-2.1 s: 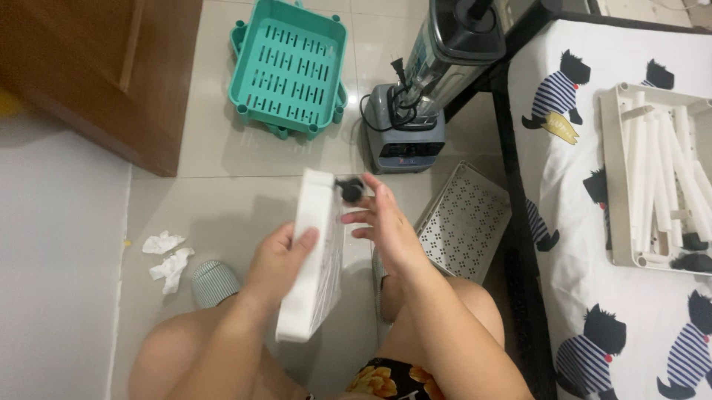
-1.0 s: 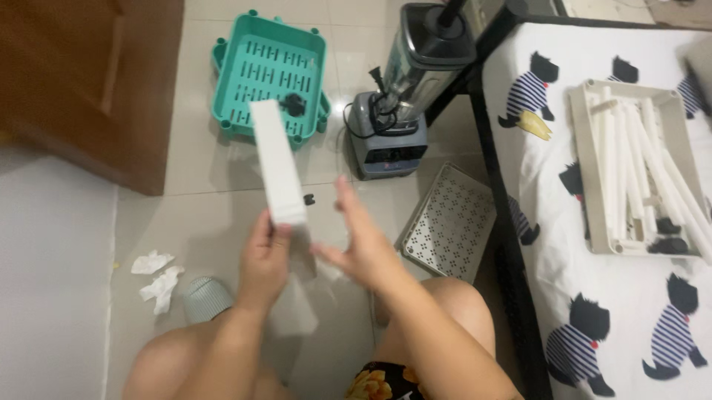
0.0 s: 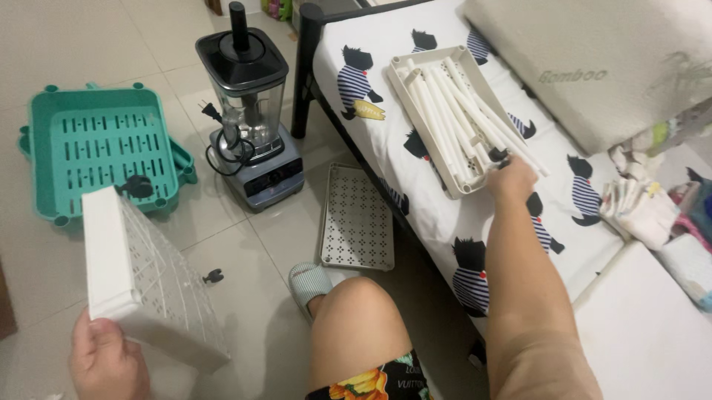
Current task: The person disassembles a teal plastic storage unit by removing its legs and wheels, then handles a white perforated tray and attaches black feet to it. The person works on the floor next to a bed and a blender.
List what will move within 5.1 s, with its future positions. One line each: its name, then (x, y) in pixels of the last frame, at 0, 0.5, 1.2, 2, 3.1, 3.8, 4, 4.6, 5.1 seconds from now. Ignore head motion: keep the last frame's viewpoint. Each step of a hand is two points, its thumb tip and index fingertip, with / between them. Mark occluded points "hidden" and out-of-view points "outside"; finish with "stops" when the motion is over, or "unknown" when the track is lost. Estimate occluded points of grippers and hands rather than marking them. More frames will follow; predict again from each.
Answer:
white perforated tray: (150, 278) (152, 275) (119, 299) (115, 297) (129, 288) (140, 311) (157, 334) (148, 333) (174, 248)
black caster wheel: (506, 162) (510, 161) (187, 283) (167, 304) (169, 320) (188, 301) (177, 318) (175, 315) (233, 228)
left hand: (99, 318)/(113, 300) (107, 313)/(120, 293) (78, 329)/(97, 303) (96, 322)/(112, 303) (137, 315)/(134, 303) (128, 318)/(136, 307) (123, 319)/(141, 308) (130, 311)/(138, 302) (202, 321)/(198, 313)
right hand: (495, 170)/(505, 159) (501, 163)/(519, 159) (188, 293)/(183, 265) (159, 318)/(152, 292) (161, 336)/(154, 311) (177, 306)/(179, 301) (161, 326)/(166, 309) (159, 319)/(168, 307) (235, 207)/(217, 220)

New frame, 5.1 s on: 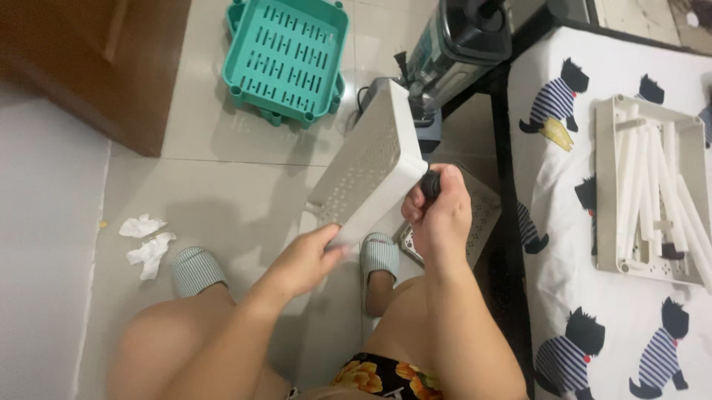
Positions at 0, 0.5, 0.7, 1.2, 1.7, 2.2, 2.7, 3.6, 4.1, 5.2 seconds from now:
white perforated tray: (367, 172) (305, 215) (276, 204) (296, 214) (306, 221) (312, 229) (312, 232) (303, 245) (312, 242) (315, 258)
black caster wheel: (429, 184) (338, 109) (248, 92) (298, 121) (344, 148) (360, 161) (357, 170) (356, 179) hidden (349, 177)
black caster wheel: (672, 251) (672, 251) (672, 251) (672, 251) (672, 251) (672, 251) (674, 258) (404, 199) (353, 206) (353, 211)
left hand: (350, 245)/(341, 236) (292, 197)/(300, 193) (255, 182)/(261, 175) (328, 216)/(327, 200) (305, 206)/(308, 205) (312, 212)/(309, 212) (309, 214)/(308, 213) (297, 200)/(299, 200) (308, 201)/(311, 201) (332, 213)/(323, 216)
right hand: (449, 168)/(422, 170) (340, 269)/(333, 221) (338, 318)/(311, 234) (327, 221)/(346, 183) (510, 187)/(539, 163) (666, 271)/(678, 259) (651, 258)/(665, 253) (413, 194)/(399, 179) (362, 189)/(354, 199) (372, 188)/(357, 199)

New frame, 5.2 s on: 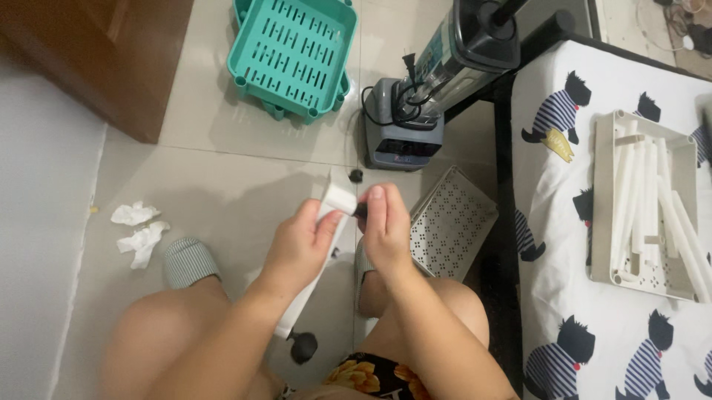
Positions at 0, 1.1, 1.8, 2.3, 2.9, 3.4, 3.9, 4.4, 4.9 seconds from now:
white perforated tray: (317, 256) (346, 204) (330, 158) (326, 168) (331, 153) (323, 150) (286, 142) (260, 130) (265, 138)
black caster wheel: (360, 210) (376, 240) hidden hidden hidden hidden hidden hidden hidden
white plastic pole: hidden hidden hidden hidden (649, 200) outside (525, 150) (486, 143) (437, 221)
left hand: (337, 211)/(327, 214) (337, 240)/(331, 229) (227, 166)/(222, 152) (291, 205)/(285, 198) (282, 192)/(292, 180) (280, 191)/(291, 171) (244, 183)/(256, 159) (226, 183)/(242, 150) (229, 177)/(238, 156)
right hand: (378, 188)/(362, 199) (426, 179)/(413, 172) (405, 190)/(412, 154) (397, 188)/(418, 163) (628, 247)/(639, 238) (675, 251)/(673, 252) (450, 193)/(448, 178) (395, 210)/(394, 194) (338, 273)/(337, 257)

